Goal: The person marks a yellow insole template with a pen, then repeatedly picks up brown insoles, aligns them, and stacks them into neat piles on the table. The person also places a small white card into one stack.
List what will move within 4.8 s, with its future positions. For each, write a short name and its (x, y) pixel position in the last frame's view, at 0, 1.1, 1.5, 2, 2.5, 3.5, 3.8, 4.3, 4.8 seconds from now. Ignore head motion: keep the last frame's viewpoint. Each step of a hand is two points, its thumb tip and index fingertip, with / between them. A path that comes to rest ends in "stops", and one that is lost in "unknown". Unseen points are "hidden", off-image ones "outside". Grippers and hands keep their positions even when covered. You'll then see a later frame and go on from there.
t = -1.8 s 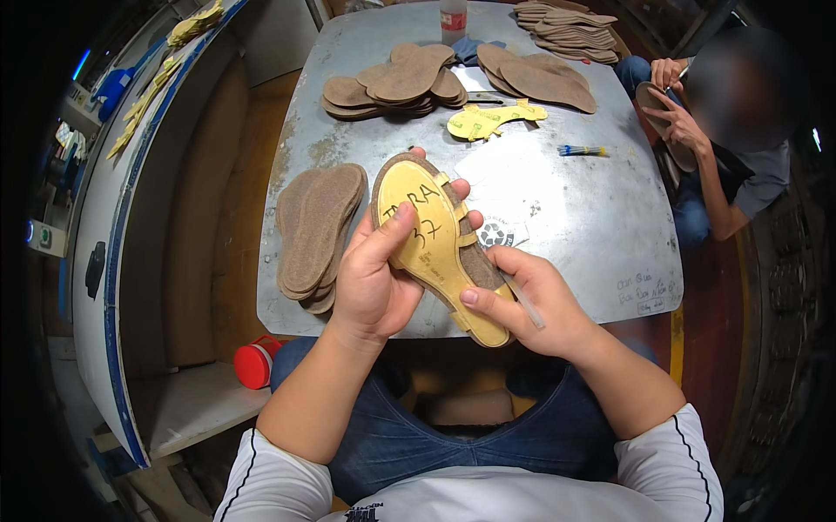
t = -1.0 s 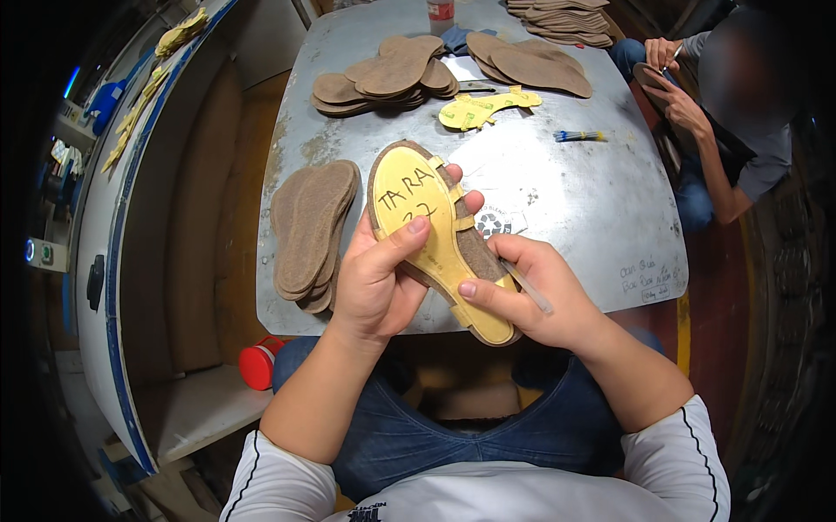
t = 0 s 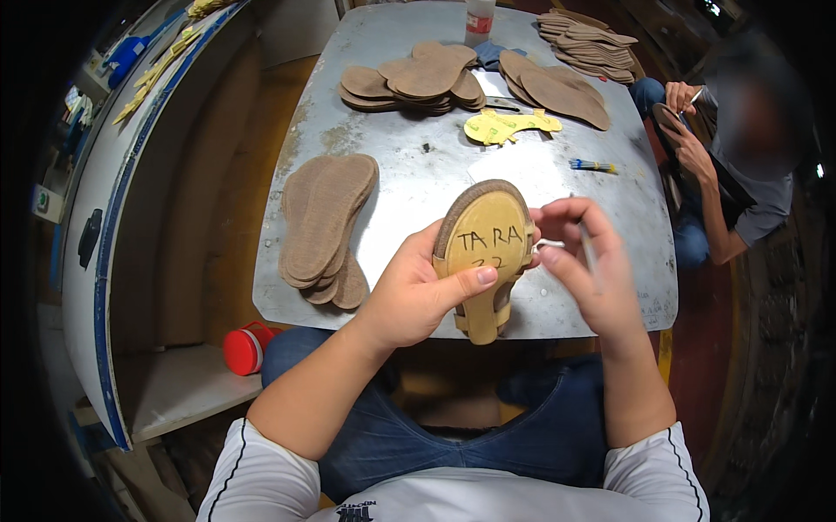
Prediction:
yellow insole template marked TARA 37: (483, 258) (472, 258) (477, 265) (475, 265) (477, 268) (477, 271) (476, 269) (477, 272) (467, 254)
single brown insole: (470, 248) (486, 269) (492, 276) (491, 277) (494, 279) (495, 284) (495, 282) (496, 284) (483, 257)
clear pen with black tip: (588, 251) (606, 240) (579, 290) (567, 299) (574, 296) (581, 292) (579, 294) (585, 291) (564, 257)
left hand: (500, 270)/(510, 214) (459, 230)/(465, 180) (470, 233)/(478, 187) (470, 233)/(477, 188) (469, 232)/(475, 188) (467, 234)/(477, 187) (469, 235)/(478, 186) (467, 235)/(476, 186) (448, 216)/(454, 178)
right hand: (539, 249)/(540, 225) (602, 212)/(556, 209) (525, 276)/(538, 266) (517, 276)/(528, 269) (525, 274)/(539, 270) (532, 277)/(542, 271) (527, 277)/(538, 269) (535, 275)/(548, 271) (506, 291)/(534, 230)

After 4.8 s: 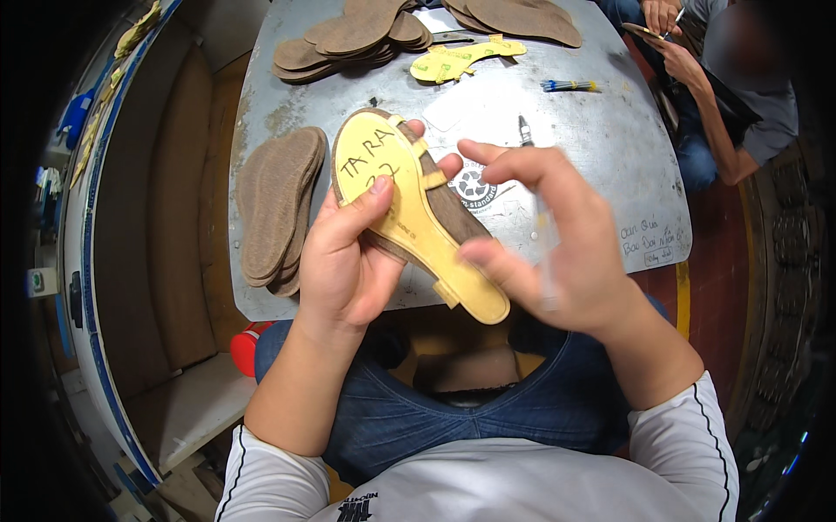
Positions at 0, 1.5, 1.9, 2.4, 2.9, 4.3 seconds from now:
yellow insole template marked TARA 37: (408, 215) (489, 177) stops
single brown insole: (441, 211) (420, 213) (430, 215) (449, 201) (474, 192) (377, 179)
clear pen with black tip: (537, 196) (496, 241) (501, 248) (512, 236) (524, 219) (535, 183)
left hand: (383, 173)/(392, 127) (348, 156)/(390, 145) (327, 156)/(404, 143) (291, 160)/(414, 131) (260, 187)/(439, 125) (362, 164)/(309, 141)
right hand: (470, 250)/(489, 167) (455, 271)/(469, 251) (453, 262)/(482, 260) (461, 240)/(458, 235) (470, 218)/(450, 227) (496, 175)/(498, 154)

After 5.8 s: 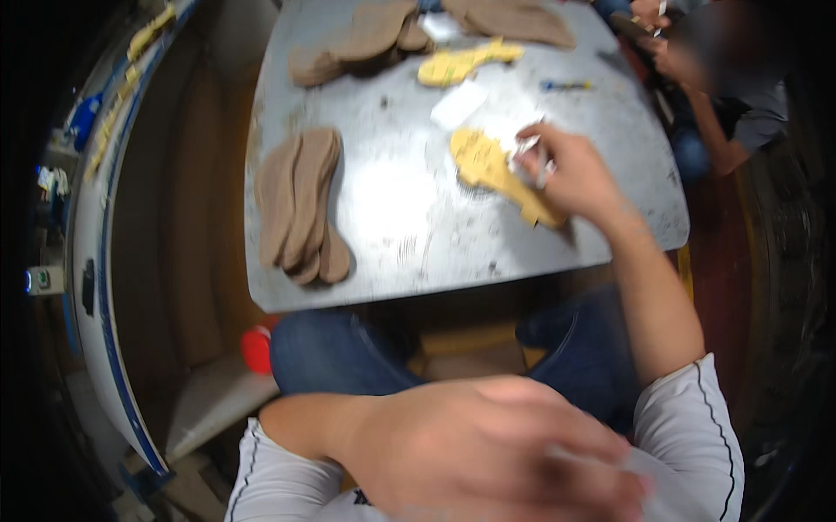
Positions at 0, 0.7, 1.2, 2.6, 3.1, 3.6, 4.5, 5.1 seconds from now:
clear pen with black tip: (539, 162) (514, 156) (516, 139) (534, 133) (534, 131) (537, 136) (542, 148) (542, 148)
stack of brown insoles: (298, 198) (298, 198) (298, 198) (300, 188) (301, 179) (332, 127) (370, 179) (318, 185)
stack of brown insoles: hidden hidden hidden hidden hidden hidden (414, 139) (400, 192)
left hand: (536, 509)/(591, 495) outside (409, 494)/(444, 510) (312, 189)/(276, 177) (323, 177)/(289, 162) (360, 115)/(361, 127) (394, 154)/(407, 159) (348, 148)/(362, 147)
right hand: (522, 157)/(525, 142) (503, 157)/(509, 135) (552, 166)/(525, 153) (533, 151)/(533, 136) (533, 155)/(532, 139) (479, 167)/(478, 129) (474, 163)/(458, 150) (443, 206)/(453, 157)

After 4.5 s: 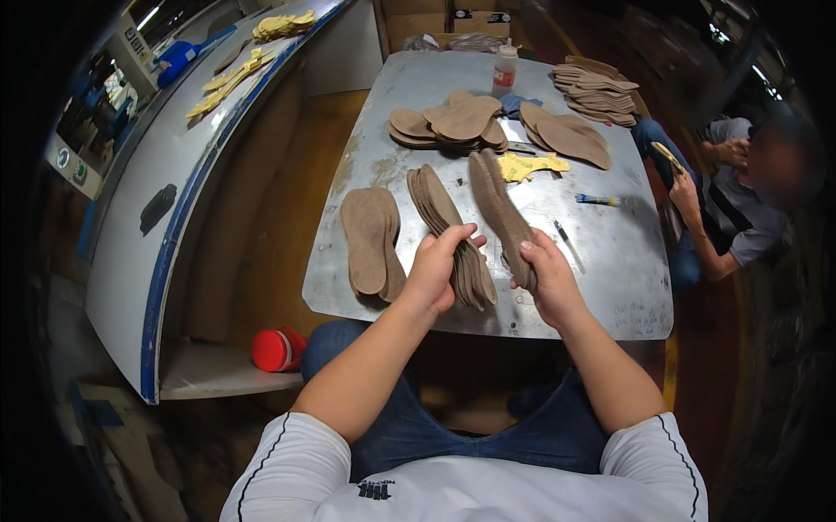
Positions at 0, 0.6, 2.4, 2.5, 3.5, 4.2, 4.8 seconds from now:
stack of brown insoles: (449, 235) (412, 226) (408, 224) (408, 225) (406, 217) stops
stack of brown insoles: (502, 217) (472, 249) (465, 272) stops
stack of brown insoles: (462, 116) (462, 116) (588, 206) (597, 215) hidden hidden hidden
stack of brown insoles: (422, 130) (422, 130) (422, 130) (422, 130) (421, 132) (435, 141) (458, 168)
left hand: (468, 223)/(472, 230) (440, 208)/(446, 211) (428, 200)/(431, 206) (427, 200)/(431, 207) (438, 192)/(451, 201) (436, 188)/(448, 199) (437, 187)/(448, 191)
right hand: (520, 245)/(509, 233) (485, 273)/(502, 238) (579, 217)/(587, 197) (589, 228)/(602, 204) (440, 154)/(440, 124) (439, 158)/(457, 131) (471, 186)/(479, 160)

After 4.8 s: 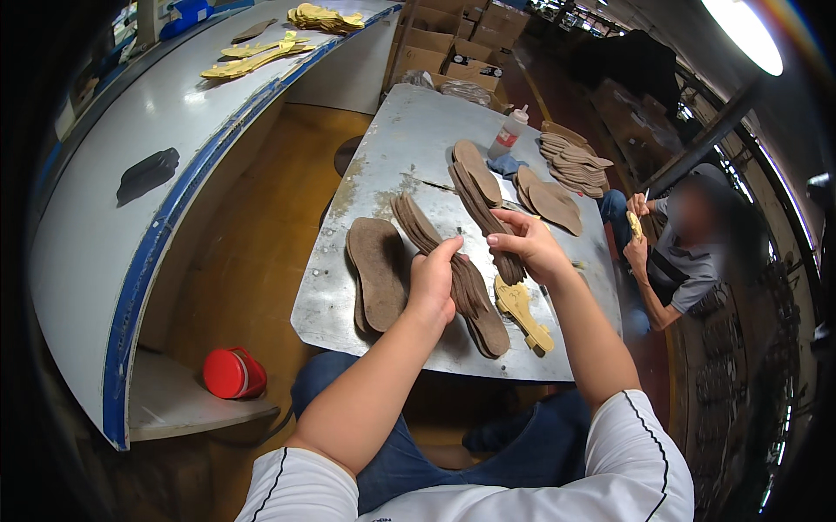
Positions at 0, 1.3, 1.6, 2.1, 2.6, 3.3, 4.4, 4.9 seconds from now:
stack of brown insoles: (439, 254) (479, 269) (482, 271) (439, 263) (434, 254) (444, 256) (472, 267) (508, 275)
stack of brown insoles: (487, 222) (504, 269) hidden hidden hidden hidden hidden hidden
thin rubber band: hidden hidden hidden hidden hidden (514, 204) (488, 264) (509, 270)
left hand: (458, 234)/(461, 240) (508, 262)/(509, 261) (484, 243)/(473, 257) (449, 235)/(450, 243) (444, 226)/(442, 235) (453, 229)/(453, 239) (484, 249)/(470, 257) (497, 292)/(498, 262)
right hand: (489, 240)/(488, 215) (519, 268)/(510, 253) (494, 268)/(484, 252) (520, 245)/(519, 242) (491, 265)/(519, 249) (517, 206)/(515, 207) (494, 280)/(496, 275) (556, 227)/(550, 232)

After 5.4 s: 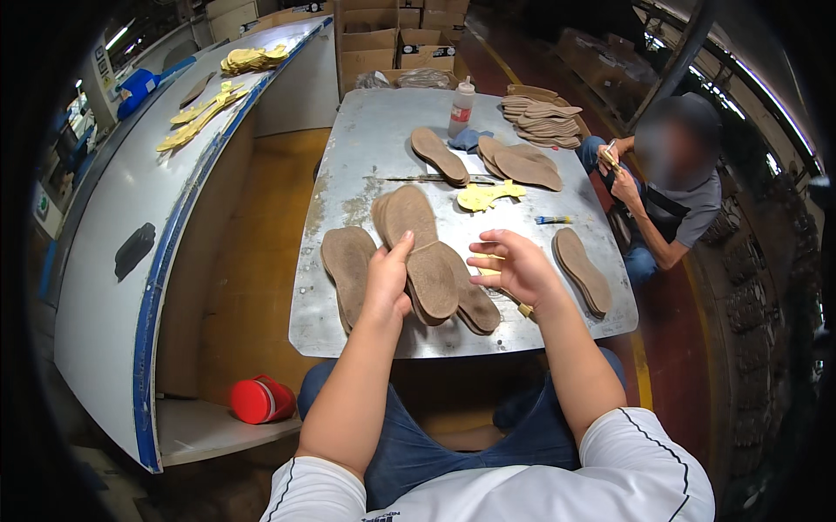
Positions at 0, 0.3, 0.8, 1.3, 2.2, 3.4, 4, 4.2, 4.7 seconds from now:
stack of brown insoles: (418, 253) (412, 231) (394, 200) stops
stack of brown insoles: (439, 155) (439, 155) (426, 150) (435, 157) (471, 285) (480, 285) (529, 246) (532, 250) (542, 248)
thin rubber band: (422, 247) (412, 232) (394, 193) stops
left hand: (411, 227)/(411, 232) (389, 213)/(389, 220) (397, 223)/(360, 206) (417, 225)/(388, 212) (463, 243)/(459, 250) (431, 233)/(430, 244) (379, 287)/(322, 249) (366, 281)/(321, 239) (365, 275)/(328, 235)
right hand: (491, 233)/(482, 239) (412, 218)/(410, 231) (411, 153)/(435, 157) (433, 155)/(448, 160) (487, 281)/(466, 286) (484, 295)/(469, 288) (527, 253)/(517, 250) (529, 259)/(521, 245) (536, 254)/(528, 239)

